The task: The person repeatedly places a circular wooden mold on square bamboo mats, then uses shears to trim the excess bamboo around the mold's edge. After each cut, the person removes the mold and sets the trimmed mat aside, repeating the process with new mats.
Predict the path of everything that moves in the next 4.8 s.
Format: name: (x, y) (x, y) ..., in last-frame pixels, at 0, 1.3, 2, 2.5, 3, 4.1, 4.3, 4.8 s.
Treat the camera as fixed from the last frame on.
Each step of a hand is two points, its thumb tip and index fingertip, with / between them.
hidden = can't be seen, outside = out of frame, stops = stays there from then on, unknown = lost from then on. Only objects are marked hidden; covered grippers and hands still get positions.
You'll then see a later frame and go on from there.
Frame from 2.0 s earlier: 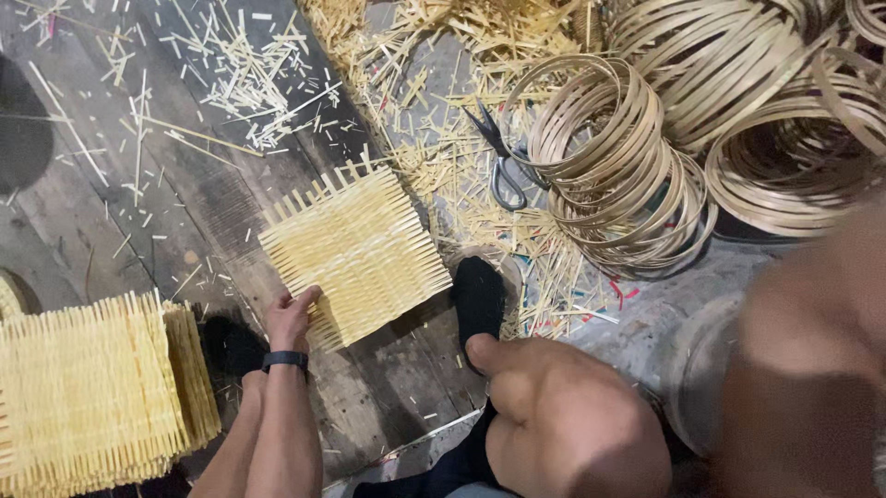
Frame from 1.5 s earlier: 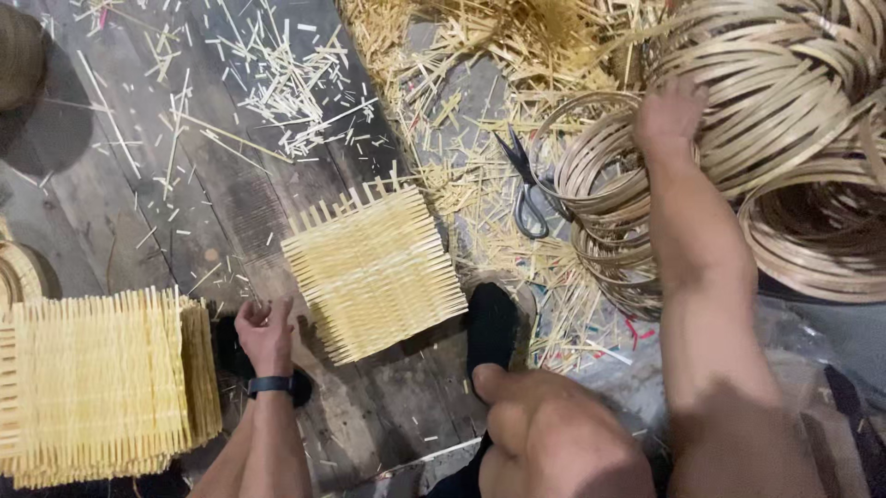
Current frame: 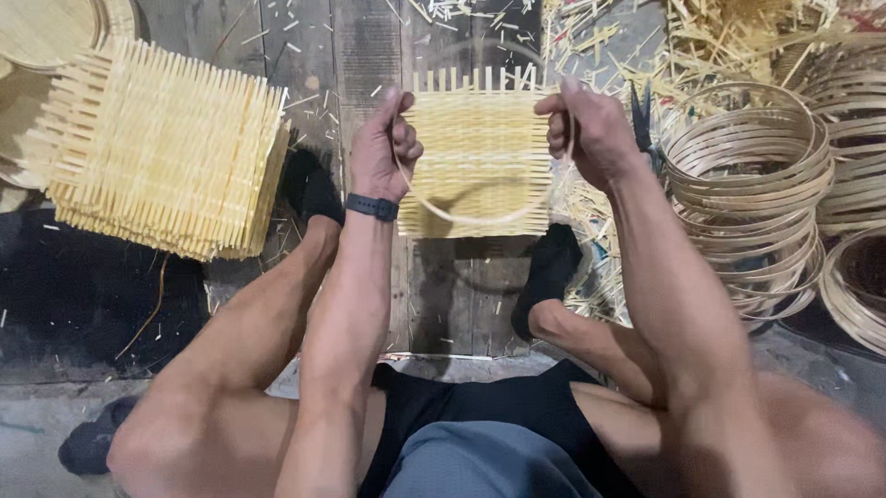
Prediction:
square woven bamboo mat: (475, 159) (475, 159) (472, 160) (479, 149) (480, 181) (470, 160) (481, 165) (496, 133)
thin bamboo hoop: (483, 131) (473, 173) (475, 178) (481, 163) (481, 182) (473, 160) (479, 167) (494, 136)
left hand: (390, 97)/(405, 104) (416, 177)/(405, 169) (435, 147)/(429, 134) (467, 105)/(463, 105) (476, 115)/(463, 125) (425, 124)/(406, 110) (457, 126)/(447, 109) (470, 138)/(461, 127)
right hand: (560, 92)/(548, 117) (531, 164)/(538, 160) (460, 216)/(474, 168) (449, 217)/(451, 174) (498, 115)/(497, 126) (450, 171)/(457, 115) (443, 235)/(440, 191) (552, 200)/(565, 178)

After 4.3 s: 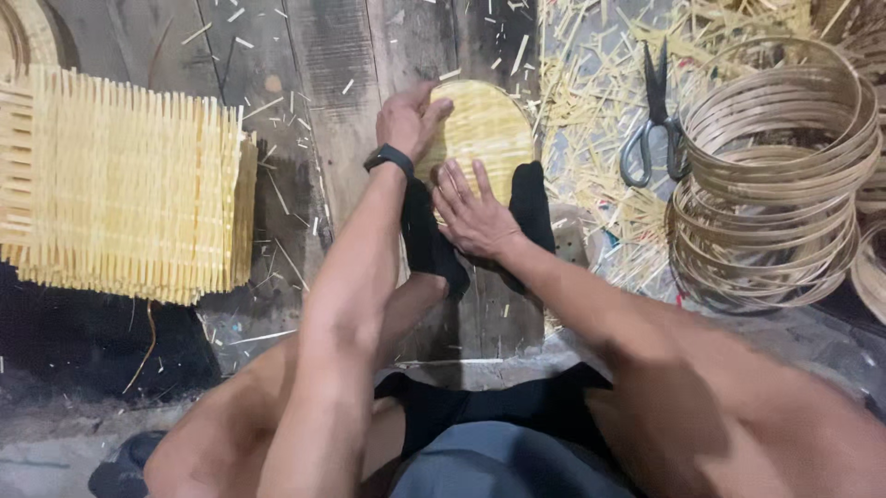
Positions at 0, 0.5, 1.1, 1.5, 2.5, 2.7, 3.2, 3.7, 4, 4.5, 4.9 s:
square woven bamboo mat: (478, 149) (487, 121) (463, 145) (500, 145) (488, 140) (482, 141) (494, 160) (489, 167) (490, 157) stops
thin bamboo hoop: (476, 149) (487, 124) (464, 150) (500, 150) (488, 145) (482, 145) (494, 161) (489, 167) (492, 159) (497, 162) (491, 157)
round wooden mold: hidden hidden (460, 146) (500, 145) (491, 143) (485, 144) (494, 160) (492, 168) (495, 159) stops
large metal shears: (656, 120) (656, 120) (656, 120) (656, 120) (598, 179) (584, 156) (578, 148) (574, 134) (576, 127) (562, 120) (562, 117)
left hand: (447, 104)/(435, 82) (459, 129)/(446, 118) (395, 187)/(392, 171) (402, 167)/(393, 150) (503, 180)/(468, 105) (502, 179)/(469, 105) (513, 188)/(486, 115) (502, 199)/(510, 126) (524, 184)/(484, 117) (499, 187)/(505, 122) (533, 172)/(485, 129)
right hand: (442, 229)/(433, 183) (558, 199)/(573, 170) (430, 182)/(454, 95) (464, 176)/(492, 91) (582, 180)/(577, 182) (562, 183)/(566, 196) (588, 172)/(611, 160) (585, 153)/(611, 140) (588, 148)/(610, 128) (581, 139)/(604, 116) (579, 141)/(603, 115)

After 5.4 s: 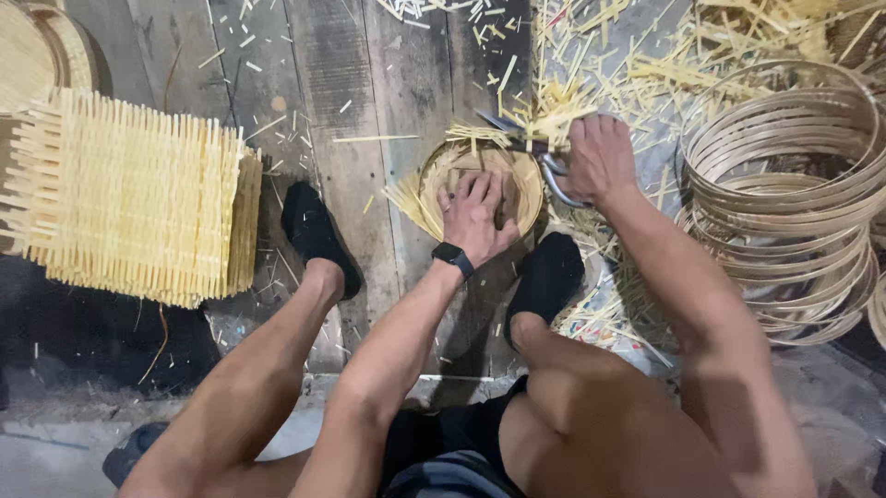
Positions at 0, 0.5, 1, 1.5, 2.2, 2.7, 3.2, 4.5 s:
large metal shears: (537, 148) (541, 149) (561, 158) (551, 151) (548, 152) (536, 153) (623, 129) (612, 134)
left hand: (506, 230)/(494, 173) (491, 222)/(465, 156) (499, 220)/(459, 156) (489, 230)/(481, 158) (507, 213)/(477, 156) (500, 236)/(503, 172) (455, 155)/(440, 141) (430, 200)/(432, 202)
right hand: (564, 162)/(587, 141) (571, 159)/(589, 146) (570, 168)/(595, 152) (563, 163)/(590, 151) (568, 168)/(589, 148) (558, 173)/(588, 159) (601, 166)/(656, 149) (541, 203)/(542, 209)

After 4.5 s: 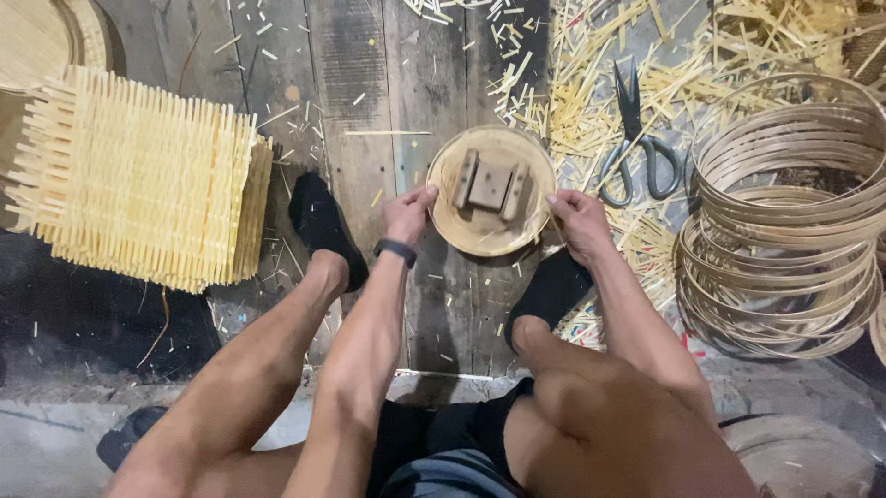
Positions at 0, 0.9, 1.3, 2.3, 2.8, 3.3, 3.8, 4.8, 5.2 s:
square woven bamboo mat: (490, 191) (506, 165) (458, 171) hidden hidden hidden hidden hidden hidden
thin bamboo hoop: (490, 191) (506, 165) (458, 171) hidden hidden hidden hidden hidden hidden
round wooden mold: (490, 188) (519, 192) (511, 193) (471, 166) (464, 162) hidden hidden hidden hidden
square woven bamboo mat: (141, 176) (141, 176) (141, 176) (141, 176) (111, 175) (447, 151) (467, 156) (469, 169) (471, 168)
square woven bamboo mat: hidden hidden hidden hidden hidden (117, 177) (117, 177) (130, 178) (161, 176)
left hand: (434, 195)/(435, 198) (493, 189)/(484, 161) (416, 154)/(422, 148) (397, 163)/(380, 146) (193, 157)/(177, 152) (454, 245)/(469, 229) (386, 167)/(378, 163) (184, 232)/(115, 261) (410, 182)/(399, 164)
right hand: (545, 202)/(546, 209) (505, 199)/(504, 177) (536, 206)/(516, 189) (516, 184)/(504, 182) (517, 192)/(507, 201) (580, 162)/(554, 158) (559, 169)/(561, 163) (532, 177)/(538, 169) (534, 179)/(540, 176)

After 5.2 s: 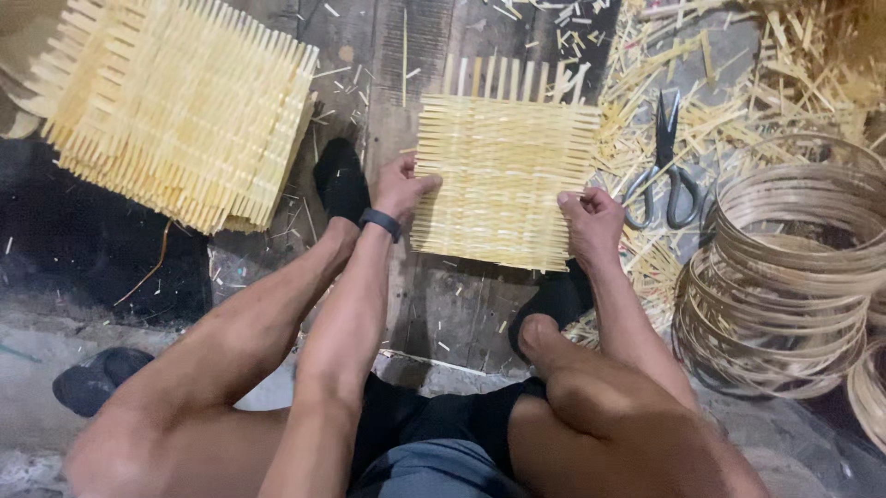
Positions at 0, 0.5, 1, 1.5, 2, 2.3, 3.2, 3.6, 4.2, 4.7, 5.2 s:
square woven bamboo mat: (504, 176) (493, 176) (513, 179) (513, 179) (513, 179) (513, 179) (513, 179) (513, 179) (519, 166) (510, 169) (507, 189)
thin bamboo hoop: hidden hidden hidden (670, 186) (556, 164) (522, 166) (515, 177) (513, 184) (521, 179) (511, 181) (507, 191)
left hand: (439, 178)/(430, 159) (427, 186)/(401, 165) (409, 154)/(371, 128) (570, 119)/(585, 109) (450, 100)/(454, 134) (446, 132)/(445, 130) (448, 174)/(440, 162) (448, 178)/(442, 168) (511, 114)/(511, 109) (511, 111)/(503, 115) (506, 119)/(486, 129)
right hand: (564, 197)/(569, 195) (681, 193)/(705, 181) (740, 216)/(744, 220) (853, 155)/(793, 153) (705, 114)/(680, 167) (610, 159)/(607, 156) (583, 176)/(590, 170) (583, 178)/(589, 174) (467, 246)/(481, 195) (511, 171)/(517, 146) (539, 106)/(540, 132)

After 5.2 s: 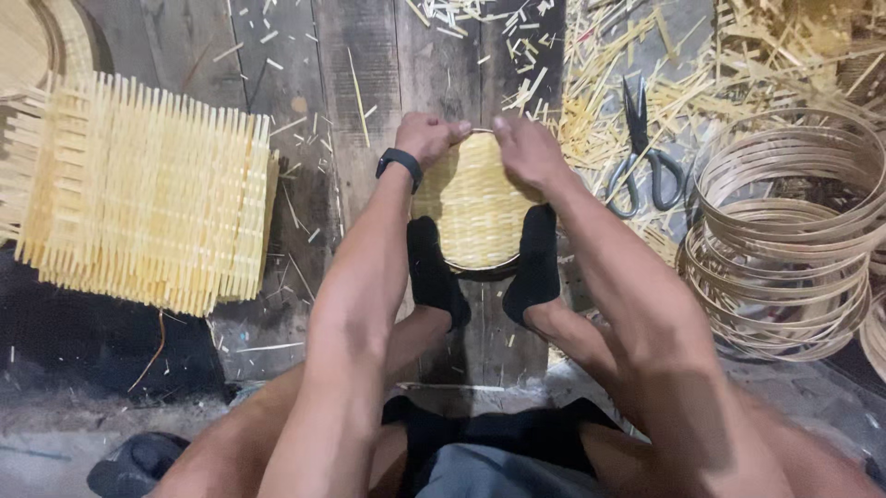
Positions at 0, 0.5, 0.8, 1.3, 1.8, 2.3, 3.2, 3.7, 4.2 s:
round wooden mold: hidden hidden hidden (524, 156) (485, 199) (503, 192) (510, 199) (514, 202) (514, 211)
large metal shears: (640, 149) (640, 149) (640, 149) (640, 149) (640, 149) (640, 149) (631, 217) (597, 193) (582, 177)
square woven bamboo mat: (480, 198) (477, 202) (489, 198) (515, 153) (488, 190) (501, 183) (514, 190) (517, 195) (510, 208)
thin bamboo hoop: (482, 199) (478, 202) (491, 199) (522, 153) (487, 198) (503, 192) (504, 199) (506, 202) (507, 208)
left hand: (467, 126)/(449, 139) (428, 169)/(425, 171) (442, 156)/(423, 139) (502, 199)/(516, 190) (414, 237)/(415, 222) (441, 205)/(422, 189) (536, 234)/(505, 165) (547, 227)/(515, 165) (538, 250)/(533, 178)
right hand: (498, 110)/(505, 134) (437, 137)/(471, 137) (502, 97)/(513, 108) (701, 186)/(705, 180) (448, 223)/(504, 149) (473, 215)/(514, 139) (615, 232)/(639, 219) (603, 214)/(632, 204) (609, 195)/(621, 187)

